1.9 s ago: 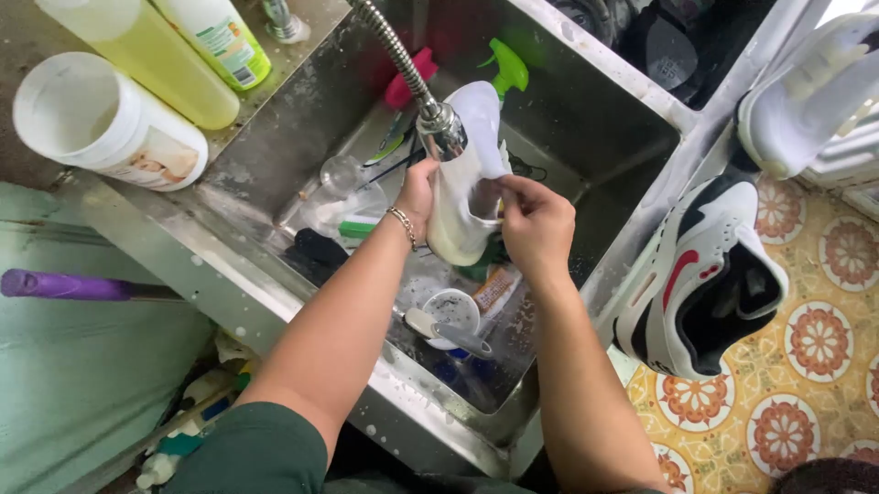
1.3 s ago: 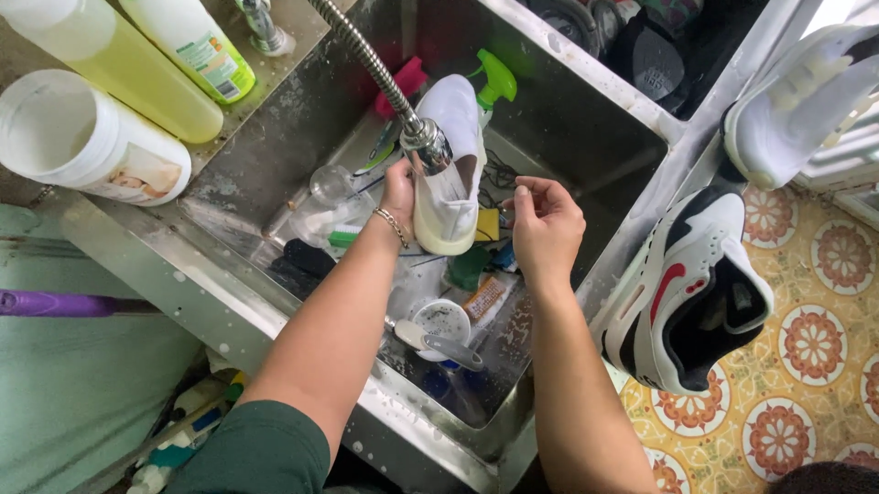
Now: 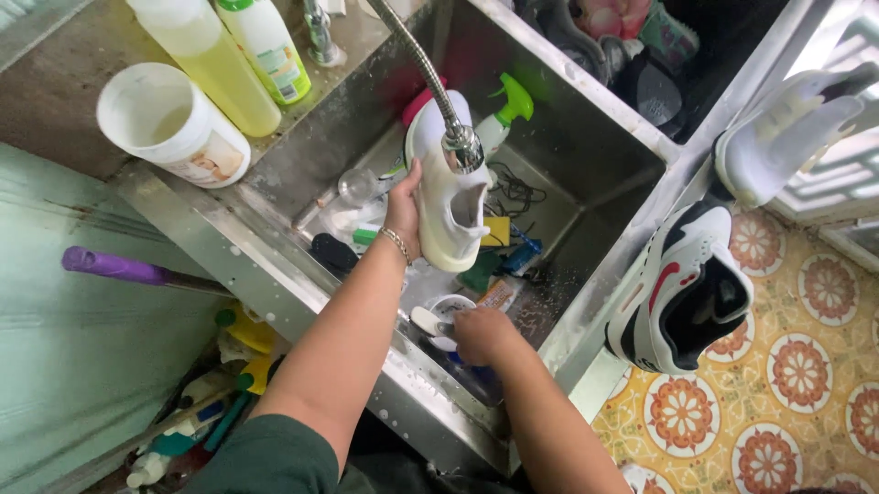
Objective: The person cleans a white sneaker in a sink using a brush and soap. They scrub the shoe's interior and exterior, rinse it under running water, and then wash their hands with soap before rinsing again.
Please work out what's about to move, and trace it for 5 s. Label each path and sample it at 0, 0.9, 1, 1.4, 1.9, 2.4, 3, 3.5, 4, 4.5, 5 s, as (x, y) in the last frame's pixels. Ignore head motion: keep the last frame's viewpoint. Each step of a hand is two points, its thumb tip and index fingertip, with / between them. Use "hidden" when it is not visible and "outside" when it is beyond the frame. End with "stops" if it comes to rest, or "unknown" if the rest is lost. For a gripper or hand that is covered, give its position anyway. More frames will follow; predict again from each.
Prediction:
white knit sneaker: (446, 185) (370, 183) (371, 197) (392, 221) (436, 251) (454, 266) (453, 270) (468, 275) (476, 276) (470, 284) (470, 281)
white scrub brush with grey handle: (442, 327) (505, 344) (497, 349) (455, 360) (448, 351) (462, 352) (462, 355) (473, 365) (455, 369) (476, 343) (478, 347)
left hand: (419, 153)/(446, 156) (376, 252)/(328, 174) (354, 218)/(355, 189) (364, 221)/(392, 205) (403, 233)/(437, 238) (434, 241)/(463, 254) (436, 247)/(467, 263) (449, 260)/(473, 273) (448, 263)/(475, 282) (457, 268)/(487, 285) (462, 263)/(486, 283)
right hand: (460, 347)/(462, 330) (512, 350)/(515, 318) (506, 355)/(508, 324) (477, 349)/(474, 332) (448, 344)/(457, 348) (476, 329)/(481, 331) (469, 327)/(474, 331) (484, 349)/(492, 346) (469, 377)/(475, 383) (493, 326)/(496, 329) (498, 325)/(498, 331)

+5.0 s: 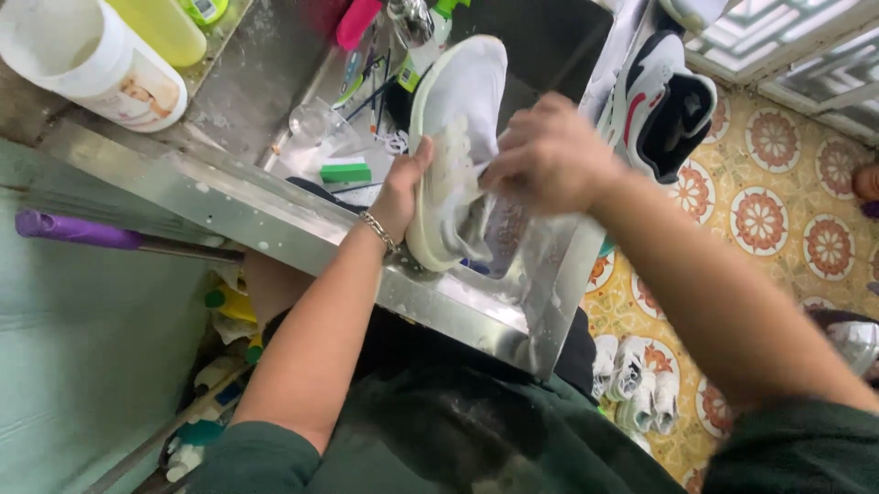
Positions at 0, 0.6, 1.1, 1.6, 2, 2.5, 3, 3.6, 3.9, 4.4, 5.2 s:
white knit sneaker: (455, 154) (456, 150) (461, 148) (466, 152) (461, 150) (455, 152) (455, 148) (423, 135) (385, 122) (475, 155) (472, 77)
white scrub brush with grey handle: (481, 189) (469, 212) (474, 209) (472, 215) (473, 207) (478, 208) (478, 203) (512, 201) (471, 218) (468, 212) (463, 202)
left hand: (443, 132)/(470, 155) (436, 138)/(467, 158) (437, 141)/(465, 158) (443, 131)/(476, 166) (439, 136)/(468, 157) (436, 141)/(462, 152) (435, 136)/(462, 147) (400, 113)/(422, 128) (360, 140)/(377, 131) (458, 121)/(463, 131) (428, 109)/(432, 96)
right hand: (492, 185)/(493, 191) (482, 222)/(480, 232) (487, 220)/(485, 224) (483, 225)/(477, 228) (480, 204)/(478, 215) (492, 204)/(492, 210) (495, 191)/(496, 198) (524, 210)/(516, 219) (482, 243)/(473, 224) (522, 121)/(472, 124) (478, 17)/(503, 65)

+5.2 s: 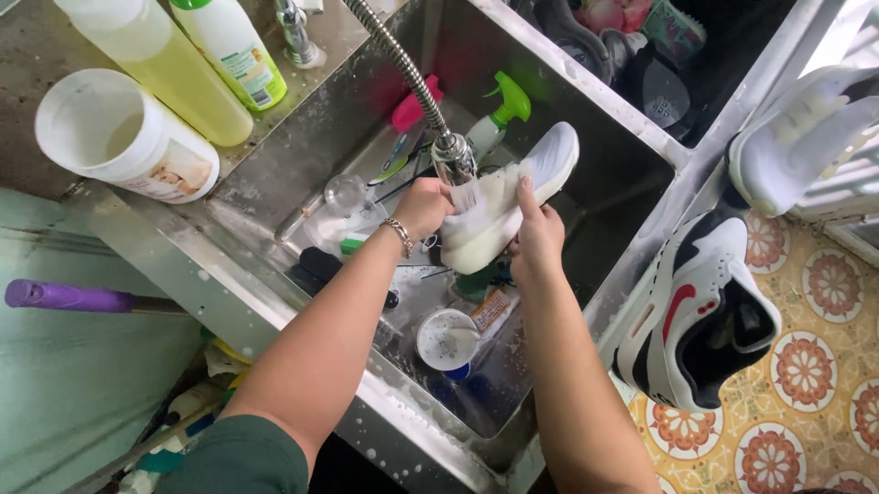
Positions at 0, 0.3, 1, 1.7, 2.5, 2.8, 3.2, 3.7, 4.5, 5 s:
white knit sneaker: (505, 202) (505, 193) (541, 145) (540, 184) (506, 212) (506, 212) (503, 213) (448, 247) (446, 262) (472, 209)
left hand: (456, 216)/(464, 201) (454, 211)/(458, 203) (499, 206)/(497, 201) (509, 169)/(494, 176) (474, 157)/(468, 120) (470, 154)/(470, 127) (463, 160)/(469, 136) (381, 119)/(425, 128) (450, 166)/(445, 177) (448, 173)/(459, 185)
right hand: (518, 165)/(540, 200) (516, 165)/(533, 176) (512, 193)/(582, 154) (506, 214)/(592, 185) (567, 186)/(532, 209) (563, 191)/(532, 214) (559, 188)/(530, 212) (506, 191)/(475, 222) (465, 182)/(438, 210) (507, 181)/(491, 197)

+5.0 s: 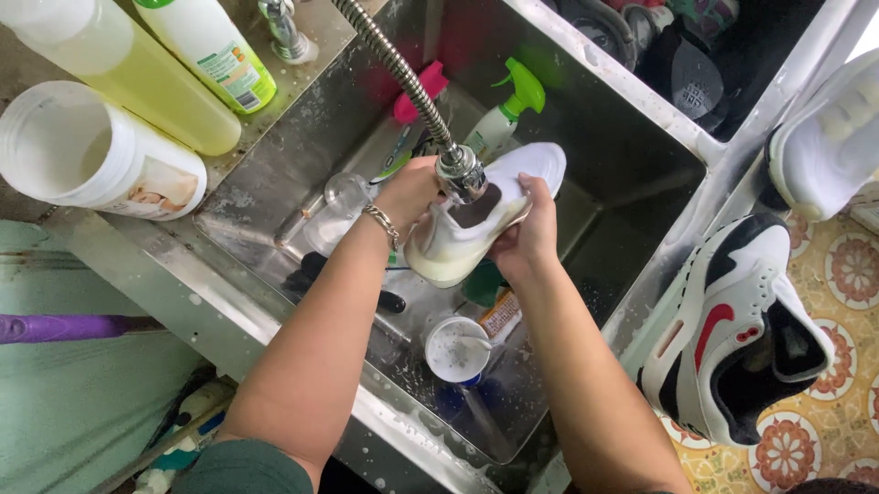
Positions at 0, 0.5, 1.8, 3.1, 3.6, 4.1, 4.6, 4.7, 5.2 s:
white knit sneaker: (483, 213) (473, 221) (437, 260) (448, 414) (469, 413) (467, 402) (475, 402) (481, 401) (482, 401)
white scrub brush with grey handle: (475, 342) (475, 342) (475, 342) (564, 411) (558, 424) (517, 419) (528, 417) (489, 457) (521, 408)
left hand: (457, 176)/(470, 188) (453, 201)/(468, 180) (431, 280)/(418, 237) (441, 416)/(436, 393) (472, 447)/(446, 453) (482, 463)/(475, 401) (470, 452)/(474, 414) (482, 458)/(483, 415) (481, 457)/(483, 411)
right hand: (522, 182)/(503, 197) (518, 186)/(488, 203) (475, 254)/(477, 257) (588, 437)/(588, 412) (571, 432)/(568, 409) (501, 427)/(519, 399) (518, 423)/(533, 397) (473, 467)/(490, 434) (508, 403)/(526, 393)

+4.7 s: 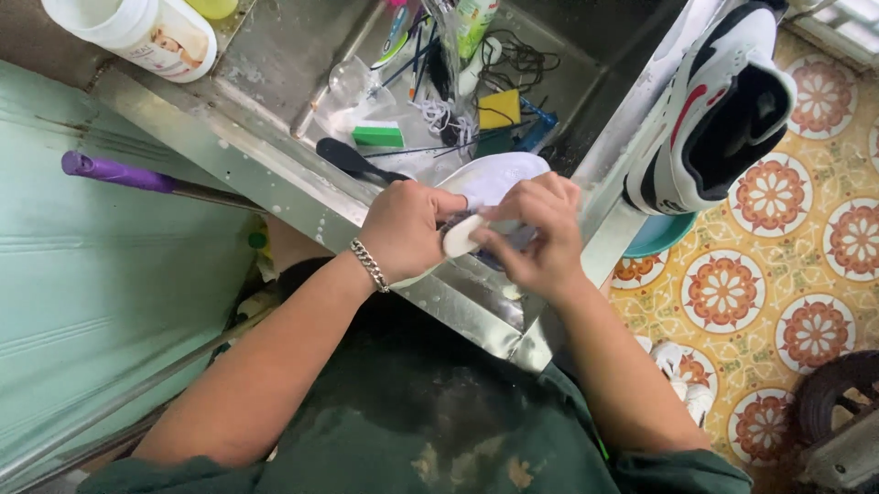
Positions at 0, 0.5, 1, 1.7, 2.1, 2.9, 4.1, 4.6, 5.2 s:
white scrub brush with grey handle: (481, 231) (512, 203) (504, 208) (523, 193) (487, 223) (508, 205) (487, 225) (486, 229) (527, 179)
right hand: (466, 232)/(482, 217) (498, 199)/(515, 192) (493, 209)/(508, 196) (517, 190)/(528, 179) (469, 226)/(485, 216) (494, 202)/(506, 196) (473, 217)/(490, 217) (468, 226)/(489, 223) (521, 169)/(533, 174)

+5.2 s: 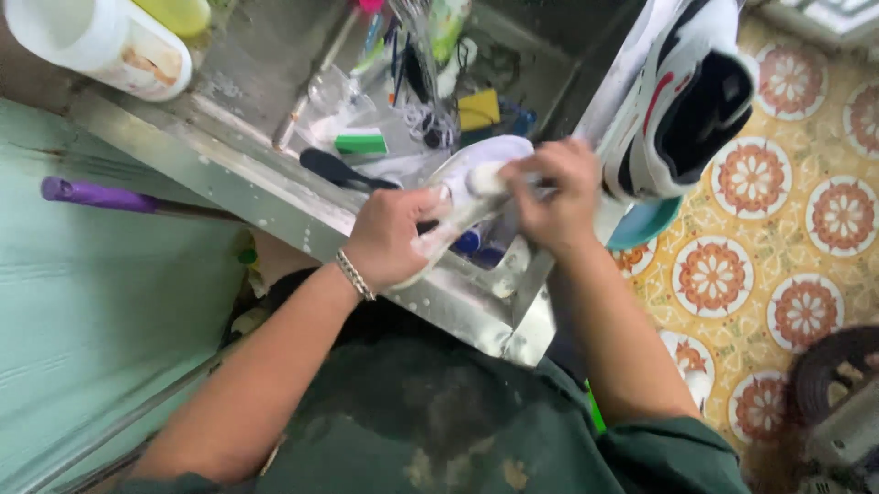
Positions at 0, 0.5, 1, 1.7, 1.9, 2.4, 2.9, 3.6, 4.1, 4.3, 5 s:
white knit sneaker: (453, 203) (415, 156) (448, 105) (450, 54) (441, 64) (434, 42) (429, 53) (446, 62) (446, 111) stops
white scrub brush with grey handle: (504, 178) (527, 144) (501, 104) (502, 72) (485, 83) (487, 60) (507, 63) (523, 66) (514, 65) stops
white and black sneaker with red swoosh: (680, 102) (680, 102) (680, 102) (680, 102) (680, 102) (680, 102) (680, 102) (680, 102) (680, 102) (680, 102) (355, 168)
left hand: (453, 229)/(447, 212) (415, 162)/(401, 158) (445, 112)/(431, 98) (391, 48)/(414, 93) (396, 94)/(398, 109) (395, 82)/(388, 85) (394, 104)/(389, 107) (410, 79)/(412, 86) (435, 95)/(418, 94) (456, 115)/(453, 101) (326, 193)/(336, 138)
right hand: (498, 169)/(511, 173) (488, 150)/(496, 154) (443, 72)/(480, 96) (434, 82)/(482, 67) (440, 78)/(482, 64) (465, 24)/(486, 43) (447, 35)/(468, 35) (453, 43)/(500, 59) (551, 97)/(575, 66) (752, 116)/(819, 84) (423, 204)/(417, 164)

